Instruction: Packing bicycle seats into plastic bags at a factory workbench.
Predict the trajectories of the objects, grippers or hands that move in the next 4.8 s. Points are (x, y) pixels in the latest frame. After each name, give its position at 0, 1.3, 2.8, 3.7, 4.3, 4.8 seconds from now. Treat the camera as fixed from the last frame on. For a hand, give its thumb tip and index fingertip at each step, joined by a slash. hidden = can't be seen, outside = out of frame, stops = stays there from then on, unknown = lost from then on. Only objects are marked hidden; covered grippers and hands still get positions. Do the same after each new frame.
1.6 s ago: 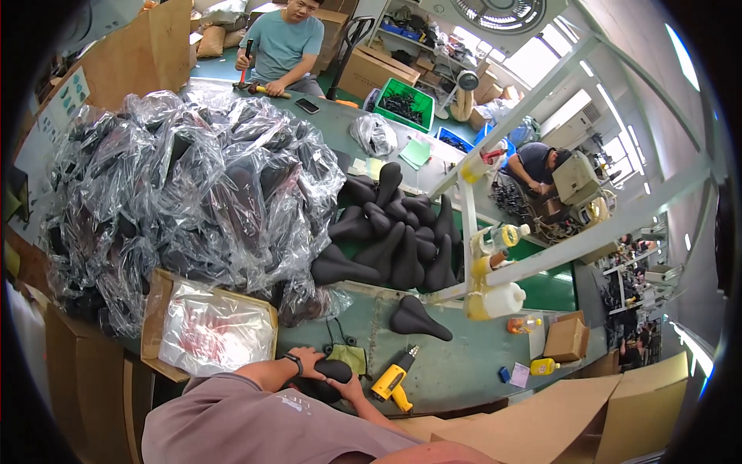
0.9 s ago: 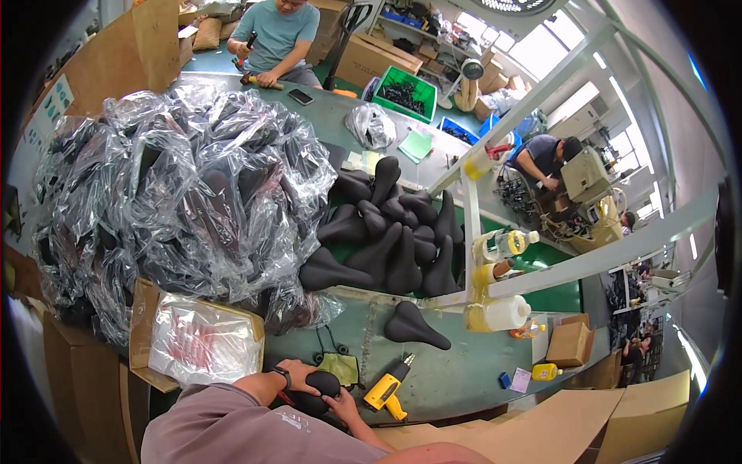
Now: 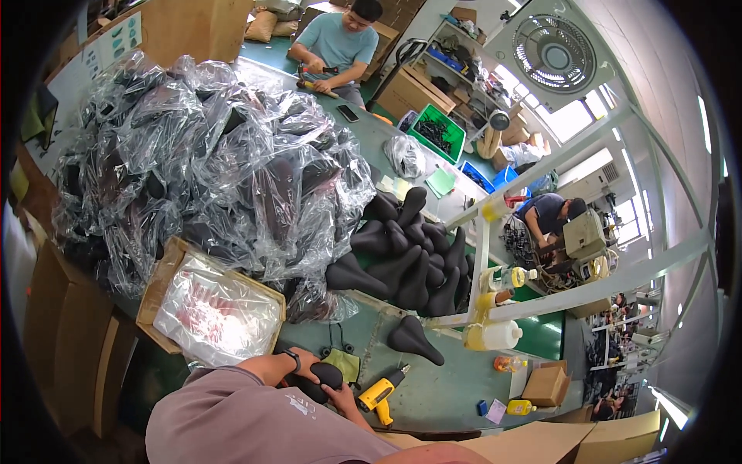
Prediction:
black bicycle seat: (318, 380) (316, 381) (339, 347) (321, 376) (336, 387) (323, 385)
clear plastic bag with red print: (218, 313) (218, 313) (218, 313) (218, 313) (219, 314) (204, 322)
left hand: (318, 383)/(319, 363) (315, 382)/(306, 361) (287, 365)/(294, 333) (264, 342)/(257, 335) (222, 349)/(225, 343) (217, 329)/(222, 331)
right hand: (322, 383)/(330, 380) (319, 382)/(334, 377) (399, 342)/(383, 332) (316, 389)/(323, 390) (322, 406)/(342, 391) (314, 401)/(321, 397)

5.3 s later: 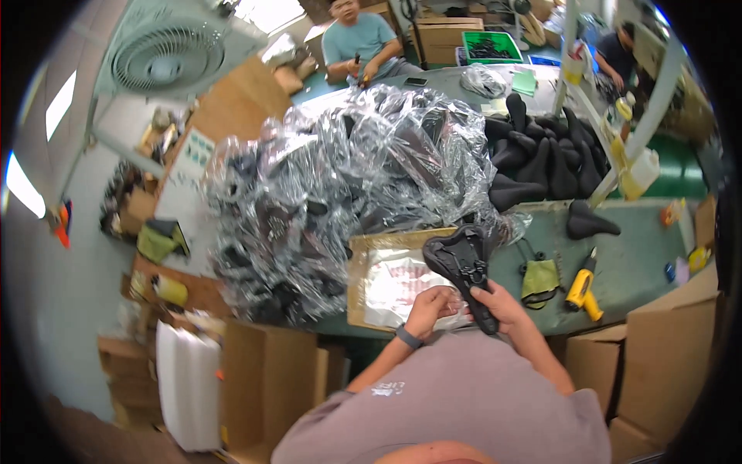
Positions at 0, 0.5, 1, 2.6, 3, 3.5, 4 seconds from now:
black bicycle seat: (464, 267) (474, 274) (456, 141) hidden hidden hidden hidden
black bicycle seat: (511, 193) (511, 193) (511, 193) (519, 216) (557, 242) (497, 280) (538, 268)
clear plastic bag with red print: (423, 290) (466, 257) (453, 157) hidden hidden hidden hidden
left hand: (441, 289)/(449, 288) (448, 280)/(451, 286) (446, 189)/(444, 185) (455, 294)/(458, 281) (507, 261)/(507, 245) (499, 230)/(496, 213) (461, 288)/(454, 287)
right hand: (474, 288)/(471, 284) (488, 301)/(511, 261) (481, 257)/(487, 218) (529, 240)/(541, 227) (561, 277)/(539, 273) (525, 281)/(484, 303) (527, 312)/(532, 292)

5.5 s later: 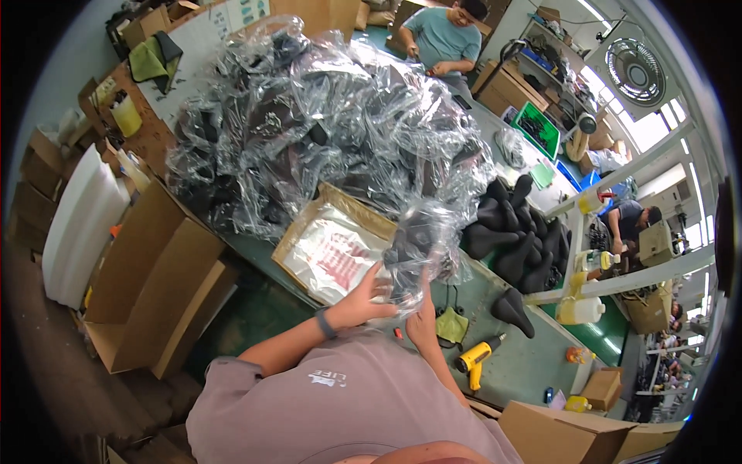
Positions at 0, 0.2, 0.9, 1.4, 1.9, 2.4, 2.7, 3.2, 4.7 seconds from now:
black bicycle seat: (415, 249) (418, 162) hidden hidden hidden hidden hidden hidden hidden
black bicycle seat: (511, 310) (511, 310) (511, 310) (507, 313) (486, 299) (469, 293) (430, 298) (446, 330) (376, 284)
clear plastic bag with red print: (417, 253) (420, 174) hidden hidden hidden hidden hidden hidden hidden
clear plastic bag with red print: (336, 255) (336, 255) (336, 255) (336, 255) (336, 255) (336, 255) (336, 255) (343, 262) (359, 274)
left hand: (394, 304)/(395, 281) (411, 209)/(412, 197) (350, 205)/(347, 199) (386, 307)/(392, 298) (396, 313)/(403, 305) (448, 312)/(455, 294) (458, 317)/(477, 298) (384, 294)/(375, 288) (368, 303)/(369, 298)
right hand: (407, 296)/(423, 272) (426, 300)/(437, 275) (421, 356)/(429, 347) (527, 333)/(534, 330) (481, 320)/(494, 321) (477, 317)/(450, 325) (451, 321)/(422, 327) (435, 358)/(440, 355) (376, 314)/(406, 292)

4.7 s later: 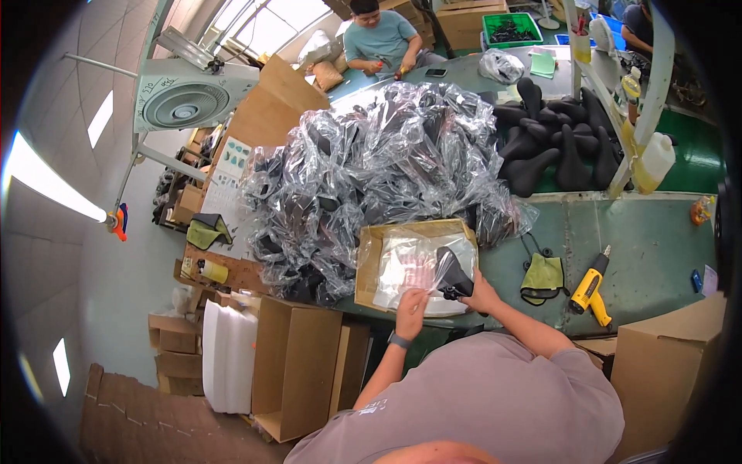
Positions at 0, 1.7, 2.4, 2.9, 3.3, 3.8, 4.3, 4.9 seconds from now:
black bicycle seat: (453, 275) (316, 161) hidden hidden hidden hidden hidden hidden
black bicycle seat: (529, 173) (529, 173) (522, 178) (509, 220) (496, 275) (493, 293) (499, 294) (494, 298)
clear plastic bag with red print: (427, 276) (316, 172) hidden hidden hidden hidden hidden hidden
yellow-green cloth: (541, 278) (535, 263) (544, 255) (544, 255) (536, 269) (500, 276) (500, 259) (519, 254)
left hand: (426, 297)/(428, 292) (325, 196)/(314, 199) (473, 298)/(475, 288) (505, 253)/(507, 255) (486, 277)/(494, 300) (484, 294)/(496, 306) (477, 305)/(488, 316) (466, 303)/(476, 316)
right hand: (460, 300)/(479, 266) (534, 271)/(540, 253) (547, 178)/(545, 167) (514, 262)/(519, 257) (543, 270)/(559, 255) (504, 289)/(507, 278) (497, 265)/(503, 262) (523, 253)/(527, 248)

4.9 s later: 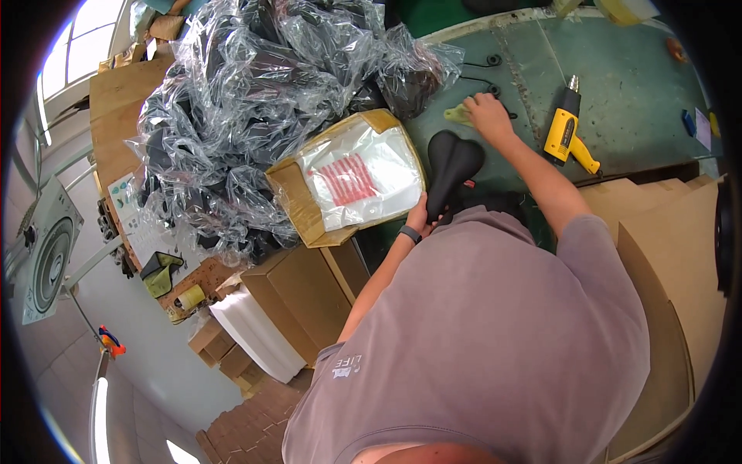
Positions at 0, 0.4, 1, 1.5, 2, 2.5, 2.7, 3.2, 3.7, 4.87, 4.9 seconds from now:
black bicycle seat: (451, 166) (450, 162) (479, 144) (478, 150) (476, 148) (485, 153) (486, 148) (480, 152) stops
yellow-green cloth: (461, 114) (492, 104) stops
left hand: (422, 187)/(439, 195) (439, 191)/(434, 199) (453, 157)/(448, 133) (485, 158)/(467, 126) (488, 156)/(471, 132) (490, 152)/(472, 127) (489, 152)/(474, 125) (486, 155)/(472, 133) (483, 153)/(468, 131) (487, 157)/(474, 128) (487, 158)/(474, 129)
right hand: (467, 109)/(470, 102) (456, 150)/(460, 135) (500, 143)/(508, 142) (494, 152)/(497, 145) (497, 156)/(500, 149) (495, 150)/(499, 144) (492, 150)/(498, 141) (489, 154)/(500, 144) (488, 153)/(497, 141) (493, 161)/(495, 150) (493, 162)/(495, 151)

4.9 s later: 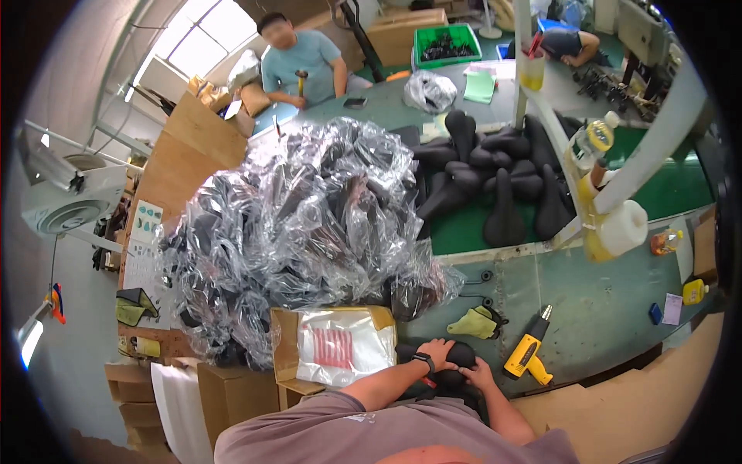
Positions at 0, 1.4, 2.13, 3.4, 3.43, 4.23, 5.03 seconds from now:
black bicycle seat: (452, 362) (447, 359) (452, 365) (445, 367) (441, 369) (429, 345) (470, 366)
left hand: (455, 365)/(452, 340) (450, 364)/(447, 341) (451, 366)/(448, 342) (422, 385)/(424, 359) (419, 391)/(421, 364) (416, 383)/(411, 353) (375, 337)/(380, 341)
right hand: (460, 368)/(465, 359) (456, 366)/(463, 359) (454, 372)/(461, 364) (451, 367)/(454, 343) (447, 370)/(449, 346) (416, 351)/(430, 337) (459, 382)/(469, 374)

